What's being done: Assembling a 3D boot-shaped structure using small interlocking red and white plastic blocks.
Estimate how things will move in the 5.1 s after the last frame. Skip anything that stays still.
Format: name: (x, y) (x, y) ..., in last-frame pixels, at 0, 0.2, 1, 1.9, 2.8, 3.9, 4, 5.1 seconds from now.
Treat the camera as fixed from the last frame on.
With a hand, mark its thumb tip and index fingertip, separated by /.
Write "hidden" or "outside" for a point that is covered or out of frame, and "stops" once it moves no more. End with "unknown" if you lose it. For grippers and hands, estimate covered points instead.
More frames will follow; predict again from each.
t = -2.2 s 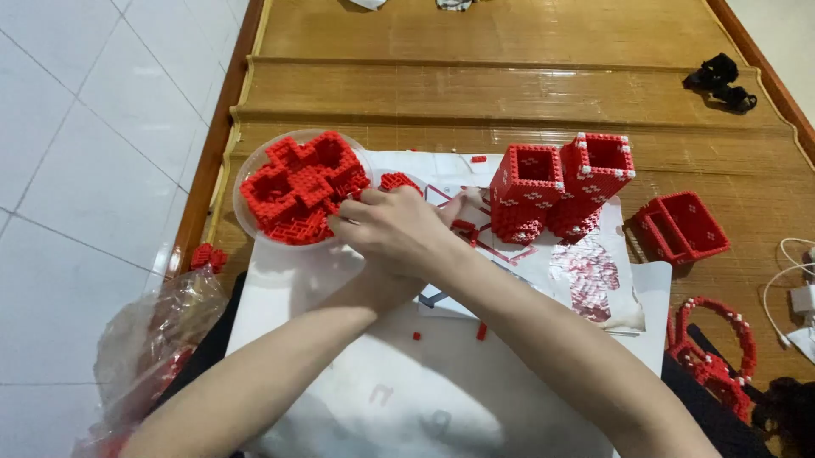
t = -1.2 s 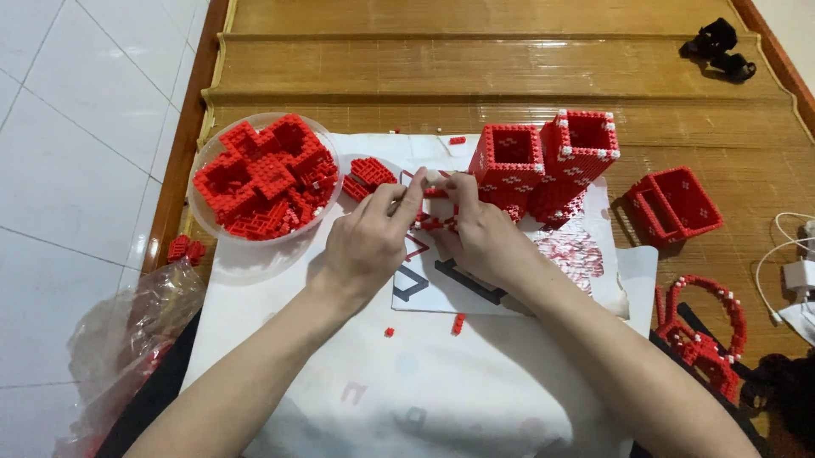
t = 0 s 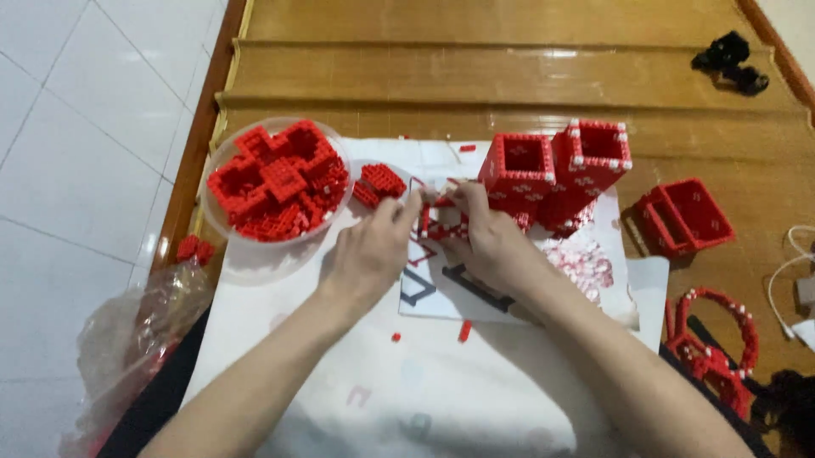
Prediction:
red and white square block frame: (443, 216) (447, 223) (571, 203) (530, 150) (536, 131) (573, 168) (563, 169) (538, 167)
red block boot with white flecks: (516, 176) (516, 176) (516, 176) (515, 192) (526, 184) (545, 242) (541, 243) (523, 241)
left hand: (412, 221)/(418, 188) (383, 211)/(396, 179) (538, 222)/(552, 195) (512, 173)/(533, 126) (515, 183)/(531, 124) (543, 270)/(556, 171) (536, 264)/(533, 180) (507, 252)/(512, 178)
right hand: (439, 239)/(449, 203) (458, 248)/(445, 208) (621, 236)/(632, 136) (538, 190)/(553, 130) (537, 181)/(569, 130) (563, 242)/(623, 190) (547, 245)/(631, 190) (485, 231)/(512, 219)

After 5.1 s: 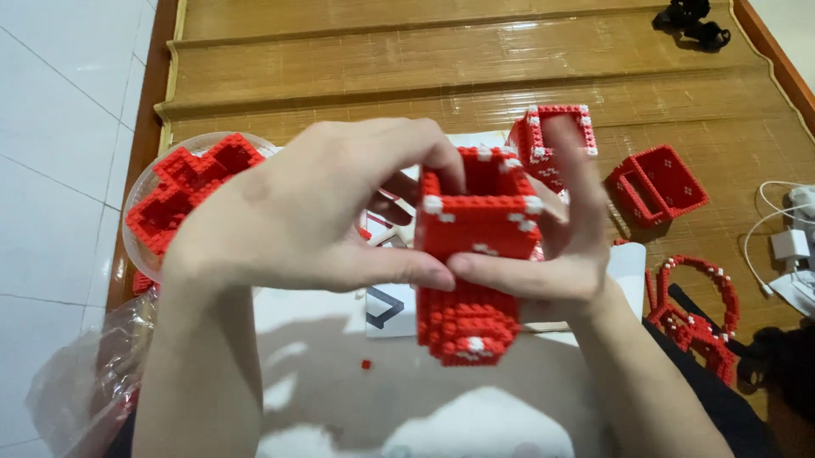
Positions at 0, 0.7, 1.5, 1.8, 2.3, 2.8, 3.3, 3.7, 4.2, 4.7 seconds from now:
red and white square block frame: (479, 178) (408, 188) (458, 172) (468, 255) (560, 340) (515, 322) (439, 309) (455, 312) (451, 244) (470, 220)
red block boot with white flecks: (471, 267) (409, 264) (490, 204) (467, 178) (445, 200) stops
left hand: (452, 286)/(449, 197) (369, 256)/(385, 216) (426, 217)/(449, 170) (426, 266)/(418, 263) (484, 297)/(486, 296) (433, 414)/(506, 295) (411, 336)/(407, 329) (434, 339)/(425, 339) (457, 318)/(454, 292) (441, 298)/(424, 288)
right hand: (434, 252)/(457, 242) (402, 285)/(392, 240) (445, 217)/(516, 115) (470, 229)/(479, 140) (574, 337)/(549, 303) (587, 360)/(557, 313) (432, 323)/(435, 302) (447, 339)/(456, 311) (455, 288)/(474, 256) (508, 239)/(495, 197)

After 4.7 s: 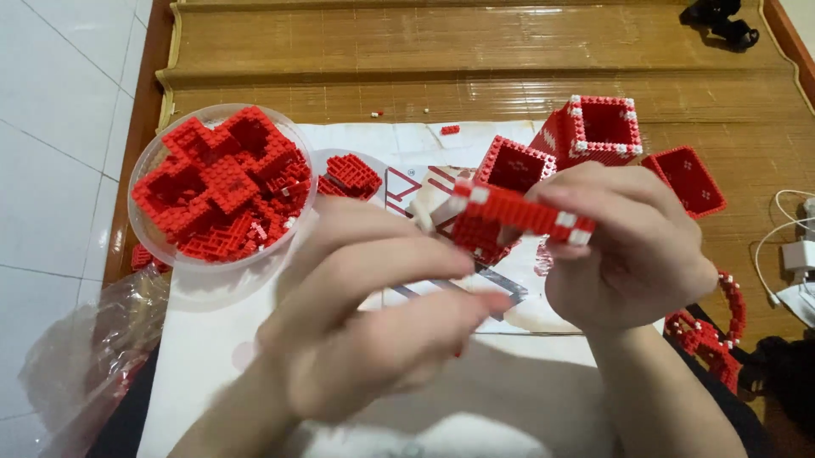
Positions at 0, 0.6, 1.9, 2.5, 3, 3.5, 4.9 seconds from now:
red and white square block frame: (522, 212) (492, 254) (523, 246) (512, 234) (514, 281) (526, 309) (467, 254)
left hand: (503, 300)/(487, 290) (463, 275)/(480, 254) (470, 270)/(490, 241) (460, 251)/(479, 229) (477, 297)/(478, 290) (474, 365)/(510, 337) (451, 314)/(463, 252)
right hand: (569, 237)/(550, 189) (507, 273)/(491, 224) (555, 271)/(526, 210) (539, 247)/(511, 205) (547, 319)/(524, 255) (573, 338)/(536, 294) (508, 358)/(498, 261)

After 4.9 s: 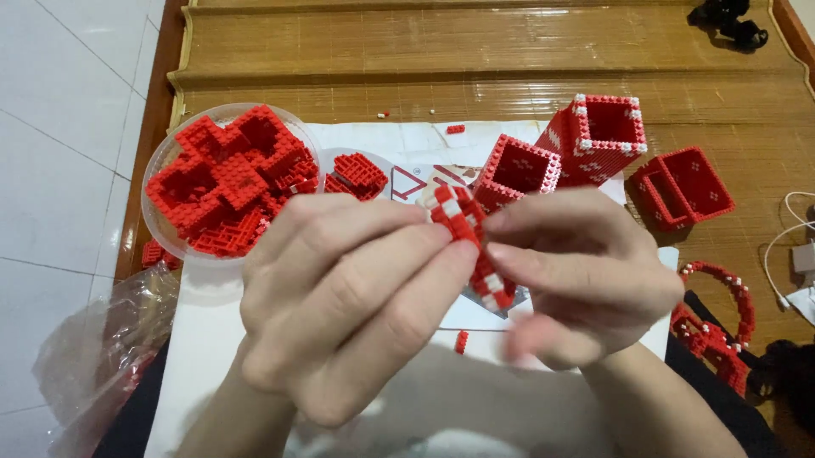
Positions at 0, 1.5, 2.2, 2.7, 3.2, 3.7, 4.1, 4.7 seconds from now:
red and white square block frame: (471, 248) (498, 252) (518, 217) (515, 235) (522, 281) (546, 284) (549, 275) (544, 280)
left hand: (455, 303)/(468, 245) (477, 263)/(478, 263) (495, 253)/(504, 242) (503, 273)/(503, 266) (507, 324)/(507, 276) (504, 318)/(505, 296) (508, 312)/(494, 280) (499, 295)/(487, 279)
right hand: (511, 352)/(502, 256) (493, 252)/(482, 251) (525, 263)/(514, 261) (514, 289)/(520, 279) (558, 292)/(543, 264) (563, 312)/(559, 257) (567, 289)/(556, 238) (557, 301)/(538, 251)

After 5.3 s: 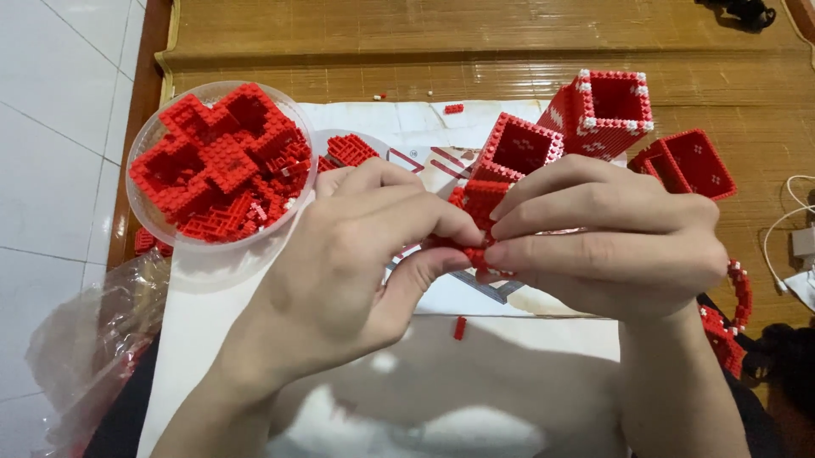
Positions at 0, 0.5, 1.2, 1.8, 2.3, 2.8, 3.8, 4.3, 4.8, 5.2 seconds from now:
red and white square block frame: (481, 229) (517, 214) (510, 213) (481, 161) (452, 120) (491, 139) (492, 231) (494, 231) (491, 229) (492, 222)
small red brick: hidden hidden hidden hidden hidden (401, 247) (411, 258) (418, 266) stops
left hand: (464, 256)/(471, 249) (487, 231)/(493, 233) (482, 221)/(488, 228) (435, 212)/(459, 194) (436, 148)/(437, 149) (408, 259)/(394, 244) (467, 252)/(470, 219) (468, 245)/(473, 214) (453, 236)/(471, 212) (454, 236)/(471, 199)
right hand: (489, 266)/(491, 250) (529, 253)/(515, 242) (512, 240)/(507, 227) (477, 217)/(488, 174) (462, 152)/(508, 141) (537, 168)/(549, 106) (506, 240)/(493, 205) (513, 246)/(494, 205) (509, 243)/(496, 203) (507, 225)/(500, 197)

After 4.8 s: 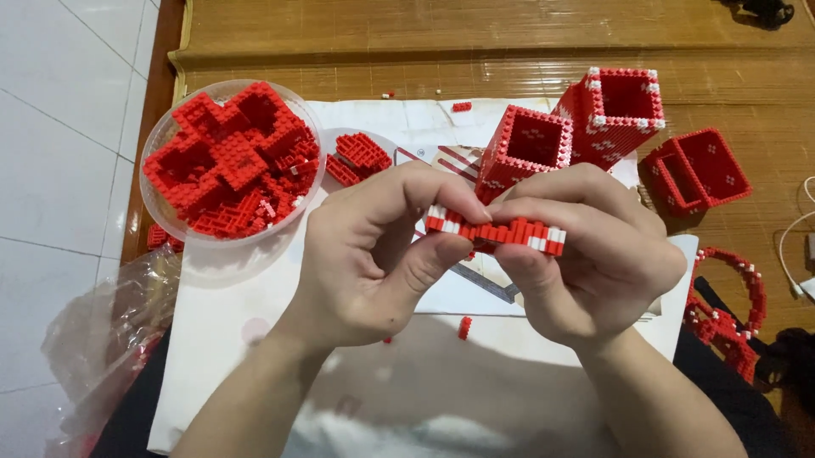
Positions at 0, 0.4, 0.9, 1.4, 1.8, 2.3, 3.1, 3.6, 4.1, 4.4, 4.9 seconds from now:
red and white square block frame: (497, 232) (498, 224) (498, 228) (503, 220) (500, 213) (503, 216) (487, 229) (492, 191) (633, 133) (606, 167) (523, 230)
small red brick: (423, 267) (423, 267) (423, 267) (423, 267) (423, 267) (423, 267) (423, 267) (423, 267) (423, 267) (424, 267) (520, 276)
left hand: (458, 239)/(476, 214) (459, 239)/(477, 202) (458, 232)/(480, 208) (462, 227)/(489, 197) (462, 216)/(491, 194) (462, 218)/(499, 195) (463, 229)/(473, 204) (474, 223)/(489, 219) (383, 263)/(370, 266) (414, 263)/(405, 274) (497, 286)/(497, 281)
right hand: (515, 246)/(502, 206) (513, 228)/(506, 199) (509, 237)/(505, 202) (513, 232)/(513, 195) (518, 218)/(510, 192) (518, 224)/(515, 190) (492, 252)/(483, 199) (521, 270)/(528, 85) (604, 180)/(674, 61) (682, 195)/(583, 95) (568, 333)/(521, 159)

